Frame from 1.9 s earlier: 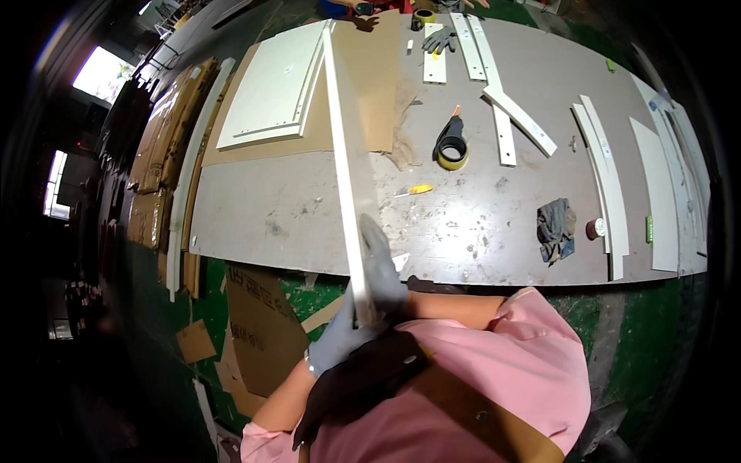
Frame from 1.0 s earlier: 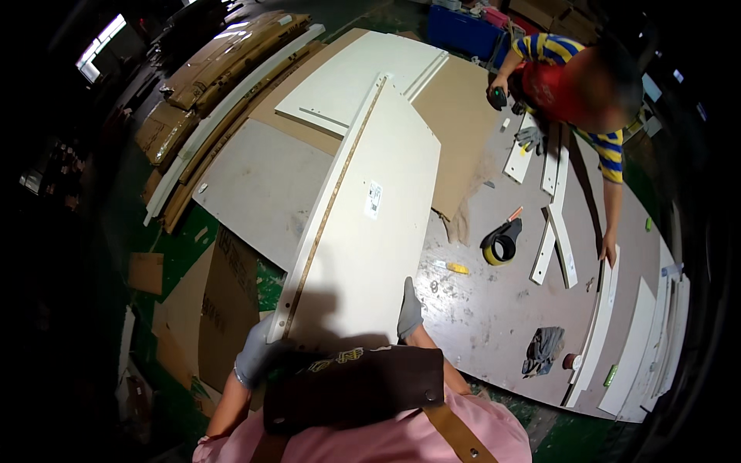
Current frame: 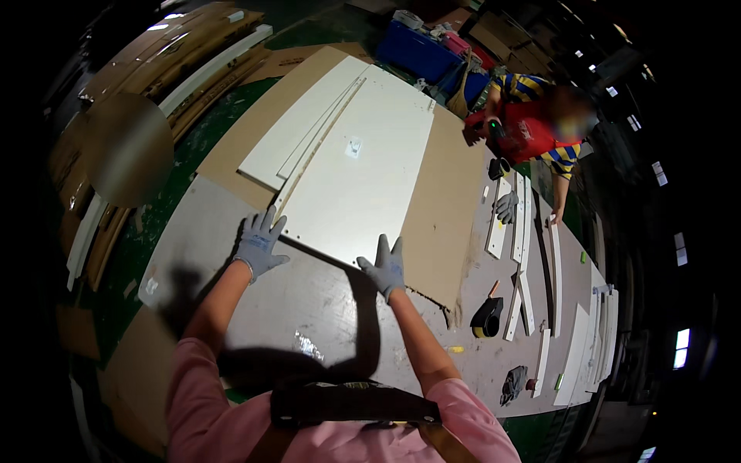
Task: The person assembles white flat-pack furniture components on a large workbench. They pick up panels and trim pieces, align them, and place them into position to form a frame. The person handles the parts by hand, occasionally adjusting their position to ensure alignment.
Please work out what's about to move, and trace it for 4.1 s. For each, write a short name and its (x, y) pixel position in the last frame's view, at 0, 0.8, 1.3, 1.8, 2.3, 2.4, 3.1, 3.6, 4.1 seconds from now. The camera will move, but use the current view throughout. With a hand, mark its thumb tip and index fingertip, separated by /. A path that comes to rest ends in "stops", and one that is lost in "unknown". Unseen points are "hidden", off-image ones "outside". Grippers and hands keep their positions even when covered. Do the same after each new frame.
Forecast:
large white grooved panel with label: (359, 168) (371, 163) (397, 159) stops
small green cylinder: (559, 382) (559, 382) (559, 382) (559, 382) (559, 382) (559, 382) (560, 365) (553, 357) (553, 357)
small pinkish stick tool: hidden hidden hidden (569, 402) (569, 402) (569, 402) (569, 402) (564, 396) (586, 371)
left hand: (285, 255)/(281, 219) (285, 220)/(285, 188) (404, 387)/(420, 367) (405, 387)/(417, 371) (395, 386)/(406, 371) (407, 378)/(413, 362) (527, 408)/(531, 399) (537, 408)/(536, 401) (542, 398)/(538, 396)
right hand: (358, 261)/(386, 236) (345, 256)/(360, 232) (402, 397)/(417, 387) (467, 434)/(471, 427) (510, 417)/(512, 413) (519, 412)/(521, 408) (555, 378)/(555, 372) (559, 398)/(559, 399) (559, 385)/(562, 385)

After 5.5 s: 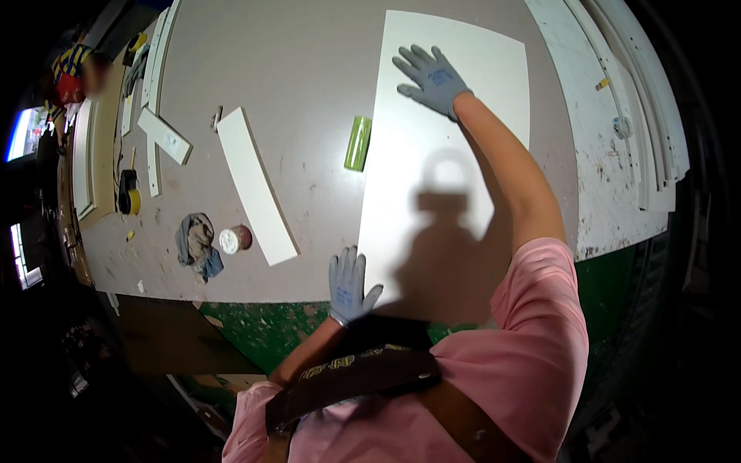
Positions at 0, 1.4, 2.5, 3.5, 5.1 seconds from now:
large white grooved panel with label: (446, 162) (435, 169) (452, 165) (327, 188) (91, 278)
left hand: (380, 288)/(361, 256) (344, 323)/(345, 316) (384, 278)/(383, 280) (298, 363)/(291, 336) (130, 354)/(133, 349)
right hand: (401, 87)/(398, 57) (531, 64)/(550, 51) (509, 291)/(501, 291) (410, 256)/(388, 253) (117, 247)/(128, 250)

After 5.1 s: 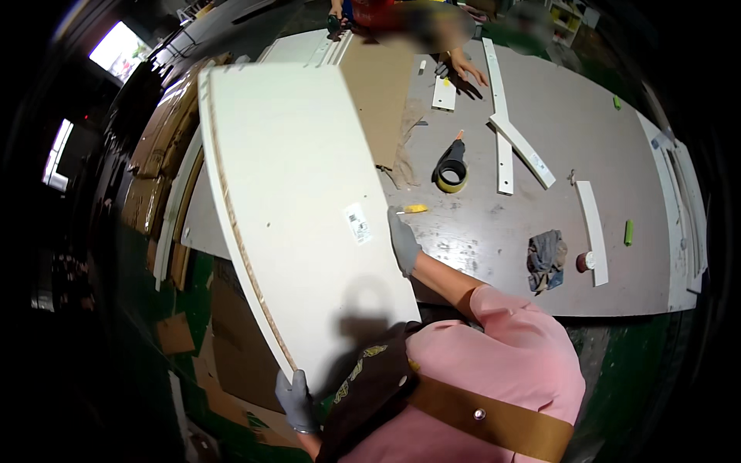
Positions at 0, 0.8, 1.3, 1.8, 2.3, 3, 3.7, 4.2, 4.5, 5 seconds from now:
large white grooved panel with label: (303, 214) (281, 189) (247, 194) (267, 181) (274, 162) (296, 90) stops
left hand: (299, 371)/(300, 364) (255, 293)/(264, 295) (230, 287)/(234, 295) (222, 256)/(226, 266) (224, 229)/(230, 234) (256, 149)/(253, 129) (268, 173)/(269, 152) (272, 237)/(266, 218) (268, 270)/(261, 247) (296, 259)/(290, 236)
right hand: (391, 208)/(376, 223) (326, 168)/(335, 182) (276, 167)/(282, 183) (296, 167)/(300, 171) (305, 156)/(305, 159) (303, 140)/(314, 121) (316, 146)/(327, 129) (546, 220)/(562, 216) (576, 231)/(593, 230) (595, 226)/(612, 213)

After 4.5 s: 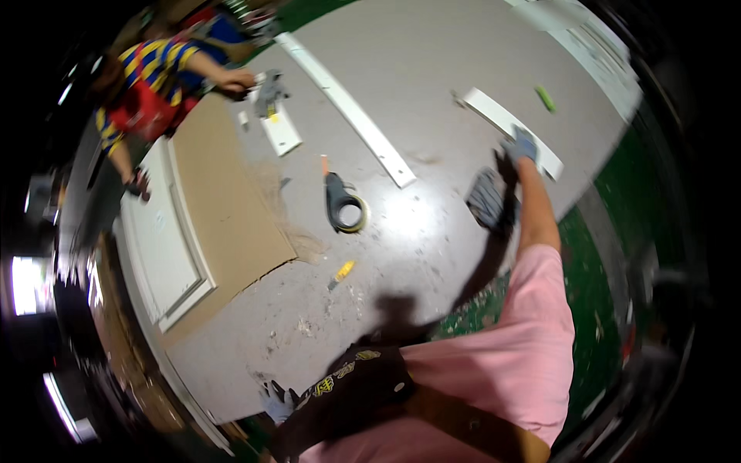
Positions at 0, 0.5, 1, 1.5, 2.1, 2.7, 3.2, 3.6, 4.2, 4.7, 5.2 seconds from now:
short white slat with label: (514, 130) (525, 118) (360, 204) (240, 305) (150, 309) (148, 295) stops
left hand: (288, 392)/(266, 381) (298, 378)/(277, 366) (350, 282)/(336, 266) (271, 338)/(281, 333) (163, 322)/(173, 323) (164, 307)/(161, 304) (194, 353)/(184, 353) (229, 376)/(215, 371) stops
right hand: (500, 143)/(513, 127) (512, 121)/(520, 96) (374, 156)/(345, 169) (308, 341)/(304, 332) (319, 323)/(321, 320) (313, 327)/(322, 327) (314, 328)/(320, 325) (321, 328)/(323, 315) stops

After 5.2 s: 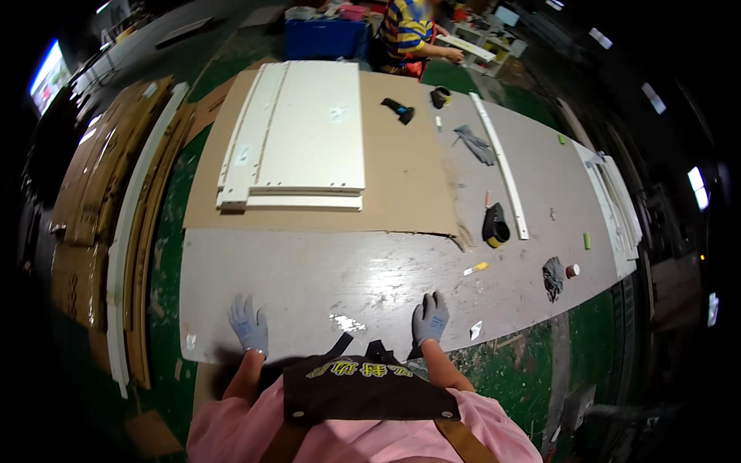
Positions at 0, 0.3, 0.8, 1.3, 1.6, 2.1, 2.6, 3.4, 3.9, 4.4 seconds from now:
left hand: (261, 311)/(249, 296) (261, 311)/(250, 296) (261, 308)/(249, 295) (259, 309)/(248, 297) (264, 307)/(252, 296) (266, 307)/(253, 295) (266, 309)/(253, 296) (265, 308)/(253, 295) (241, 254)/(235, 237) (223, 199)/(235, 189)

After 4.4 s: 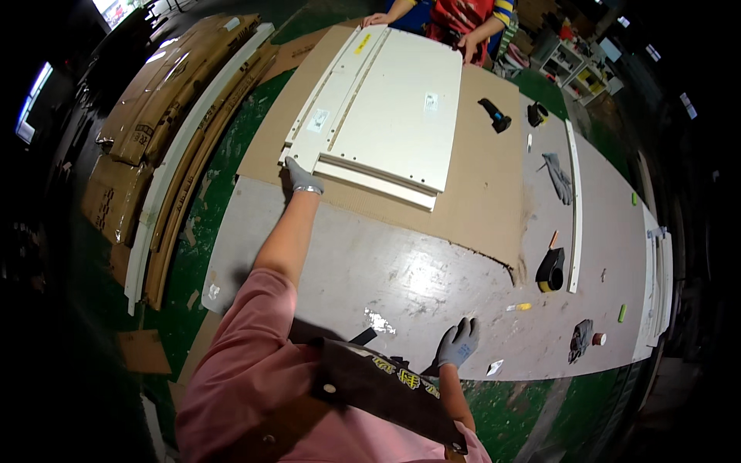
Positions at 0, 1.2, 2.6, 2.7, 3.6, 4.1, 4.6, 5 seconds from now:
short white slat with label: (317, 122) (326, 122) (331, 126) (332, 126) (325, 122) (330, 122) (318, 122) (303, 148)
left hand: (293, 153)/(307, 146) (292, 151)/(304, 138) (291, 157)/(302, 148) (291, 155)/(302, 146) (291, 163)/(298, 157) (298, 161)/(300, 159) (313, 162)/(306, 156) (315, 172)/(326, 167)

